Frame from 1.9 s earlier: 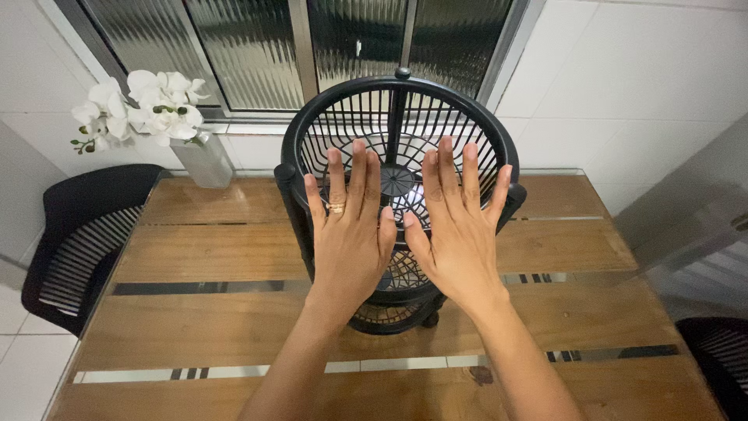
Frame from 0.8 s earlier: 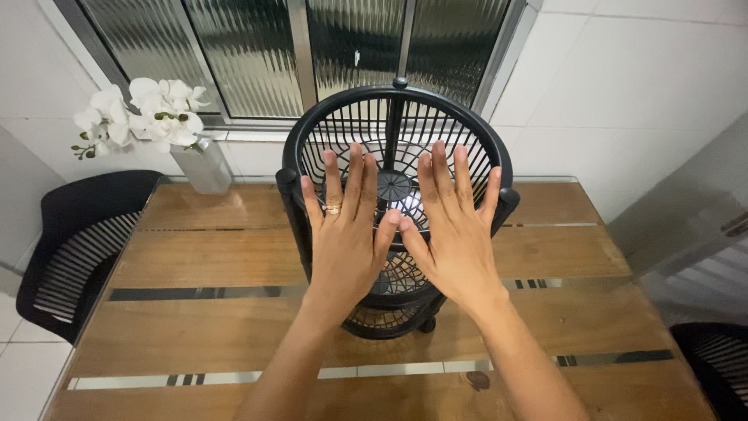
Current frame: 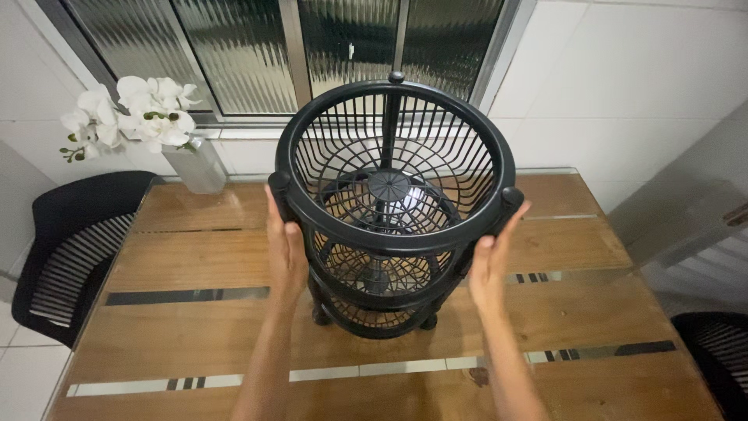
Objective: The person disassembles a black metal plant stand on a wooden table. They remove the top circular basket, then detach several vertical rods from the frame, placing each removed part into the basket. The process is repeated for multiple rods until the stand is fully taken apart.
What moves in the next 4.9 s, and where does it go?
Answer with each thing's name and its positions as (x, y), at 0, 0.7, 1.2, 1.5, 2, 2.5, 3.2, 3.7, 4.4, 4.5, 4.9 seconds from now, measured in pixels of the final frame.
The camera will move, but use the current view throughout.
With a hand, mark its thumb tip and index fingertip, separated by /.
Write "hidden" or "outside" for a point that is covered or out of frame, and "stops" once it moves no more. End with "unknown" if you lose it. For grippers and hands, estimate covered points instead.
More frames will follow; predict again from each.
black tiered stand frame: (381, 263) (375, 247) (365, 248) (363, 250) (374, 250) (376, 268) (335, 263) (297, 231) (339, 248) (341, 248) (348, 256)
round black basket: (392, 171) (377, 141) (332, 137) (325, 142) (378, 144) (392, 173) (370, 169) (404, 186) (440, 247) (440, 250) (442, 263)
left hand: (292, 221)/(271, 182) (298, 267)/(312, 262) (292, 281)/(310, 278) (287, 286)/(300, 278) (292, 270)/(312, 265) (293, 274)/(313, 262) (268, 272)/(278, 273) (262, 237)/(252, 231) (342, 258)/(321, 248) (345, 259)/(325, 247) (359, 268)/(343, 249)
right hand: (490, 239)/(529, 202) (453, 273)/(457, 257) (455, 256)/(460, 233) (453, 260)/(459, 236) (453, 272)/(461, 253) (448, 287)/(455, 269) (393, 251)/(387, 219) (447, 275)/(449, 254) (460, 328)/(461, 314) (459, 331)/(460, 318) (451, 342)/(450, 326)

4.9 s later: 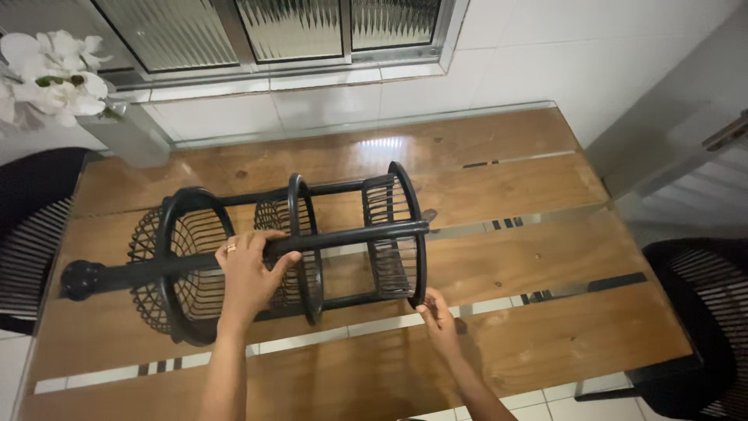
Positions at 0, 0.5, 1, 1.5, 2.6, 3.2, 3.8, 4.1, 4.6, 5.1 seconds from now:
round black basket: (395, 236) (398, 236) (396, 236) (396, 236) (397, 229) (397, 228) (395, 221) (397, 219) (402, 225) (402, 224)
left hand: (301, 254)/(282, 234) (386, 241)/(361, 232) (390, 244)/(361, 239) (386, 245)/(359, 238) (397, 241)/(383, 229) (421, 242)/(400, 228) stops
right hand: (419, 305)/(418, 289) (432, 303)/(440, 271) (405, 277)/(425, 230) (454, 272)/(480, 229) (422, 240)/(423, 238) (423, 244)/(423, 232) (425, 240)/(429, 233) (428, 239)/(429, 227) (432, 245)/(429, 231) (428, 239)/(428, 228)

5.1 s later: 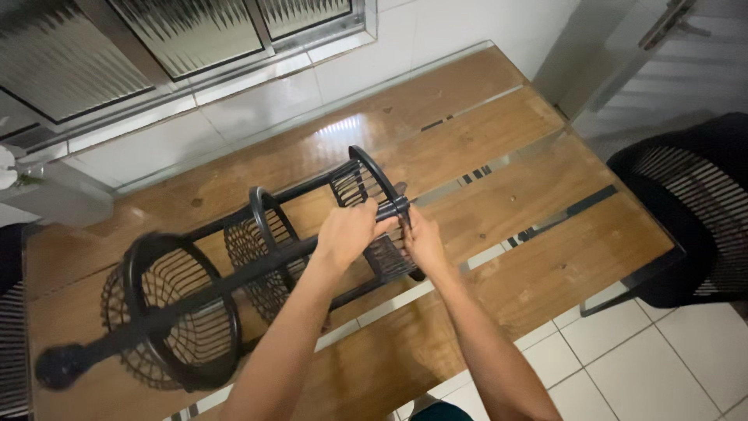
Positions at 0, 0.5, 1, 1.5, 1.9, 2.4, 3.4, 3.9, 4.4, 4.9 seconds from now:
black tiered stand frame: (243, 276) (238, 270) (240, 282) (242, 276) (239, 260) (245, 281) (246, 286) stops
round black basket: (372, 213) (374, 221) (373, 219) (367, 210) (365, 210) (369, 227) (377, 237) stops
left hand: (394, 221)/(368, 217) (384, 225)/(356, 219) (391, 229)/(364, 224) (399, 246)/(371, 241) (398, 285)/(378, 276) (396, 307)/(386, 294) (367, 217)/(336, 216) stops
right hand: (402, 220)/(399, 209) (412, 222)/(404, 215) (409, 222)/(405, 207) (407, 233)/(405, 227) (405, 276)/(400, 261) (403, 257)/(401, 234) (406, 247)/(406, 208) (383, 246)/(390, 198) (477, 201)/(500, 157) (427, 211)/(443, 173)

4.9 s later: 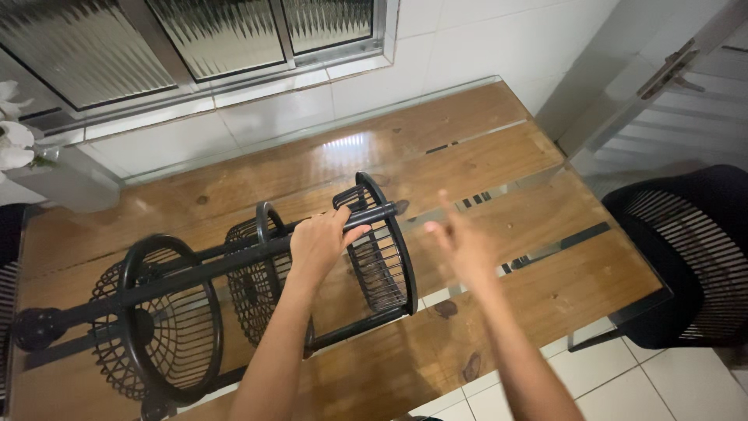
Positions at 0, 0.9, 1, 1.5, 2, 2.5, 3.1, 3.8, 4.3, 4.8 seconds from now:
black tiered stand frame: (241, 287) (242, 280) (243, 278) (242, 280) (242, 282) (244, 286) (240, 281) (238, 274) (241, 277) (231, 262)
round black basket: (376, 249) (376, 246) (378, 245) (375, 242) (374, 241) (376, 235) (375, 234) (378, 229) (373, 225) (364, 218)
left hand: (369, 229)/(341, 226) (380, 223)/(353, 217) (379, 222)/(354, 215) (382, 224)/(355, 219) (382, 226)/(358, 223) (380, 230)/(358, 224) (380, 229)/(354, 224) (376, 230)/(354, 222) (381, 235)/(356, 229) (377, 265)/(358, 257)
right hand: (425, 226)/(444, 190) (393, 234)/(398, 218) (395, 235)/(395, 217) (400, 235)/(399, 225) (404, 230)/(403, 227) (398, 229)/(397, 228) (400, 233)/(396, 226) (411, 219)/(410, 220) (406, 230)/(403, 229) (401, 258)/(399, 249)

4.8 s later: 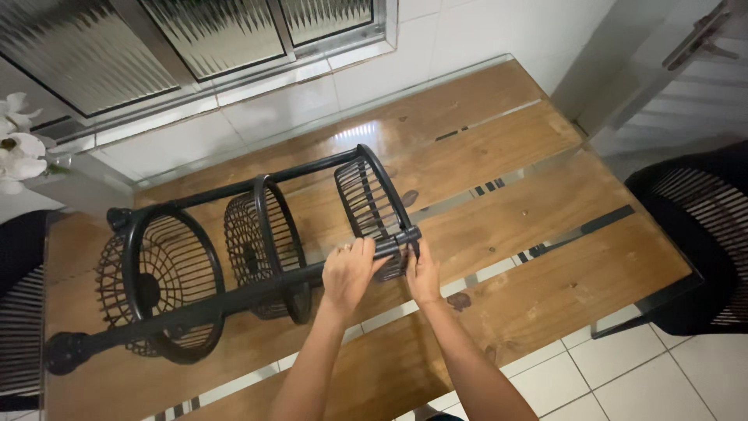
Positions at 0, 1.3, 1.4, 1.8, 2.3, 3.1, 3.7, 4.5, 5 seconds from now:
black tiered stand frame: (243, 260) (247, 288) (249, 286) (252, 279) stops
round black basket: (373, 212) (375, 230) (374, 230) (379, 240) (376, 241) (378, 243) (377, 238) (386, 232) (387, 229)
left hand: (387, 258)/(367, 251) (356, 215)/(331, 189) (361, 214)/(337, 206) (368, 219)/(342, 212) (367, 220)/(344, 214) (367, 222)/(343, 216) (381, 216)/(356, 208) (384, 213)/(357, 213) (385, 210)/(357, 210)
right hand: (411, 250)/(410, 242) (415, 284)/(415, 265) (417, 285)/(418, 264) (393, 258)/(406, 213) (376, 249)/(391, 203) (421, 219)/(419, 217) (399, 221)/(409, 224) (405, 220)/(408, 222) (406, 217)/(408, 218)

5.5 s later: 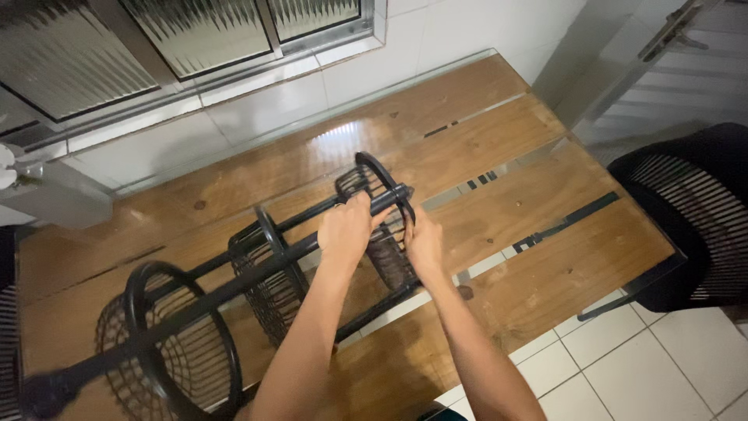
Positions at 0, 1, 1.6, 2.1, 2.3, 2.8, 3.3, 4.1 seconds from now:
round black basket: (380, 225) (401, 213) (457, 213) (495, 181) (498, 167) (476, 122) (468, 123) (469, 119)
left hand: (390, 210)/(359, 210) (369, 220)/(354, 200) (420, 210)/(402, 194) (440, 213)/(431, 217) (446, 209)/(435, 206) (454, 155)/(436, 161) (451, 153)/(430, 165) (493, 266)/(445, 220)
right hand: (408, 212)/(409, 211) (435, 207)/(442, 216) (464, 248)/(462, 233) (539, 235)/(531, 224) (549, 225)/(565, 157) (532, 122)/(535, 109) (518, 123)/(523, 111) (554, 111)/(583, 81)

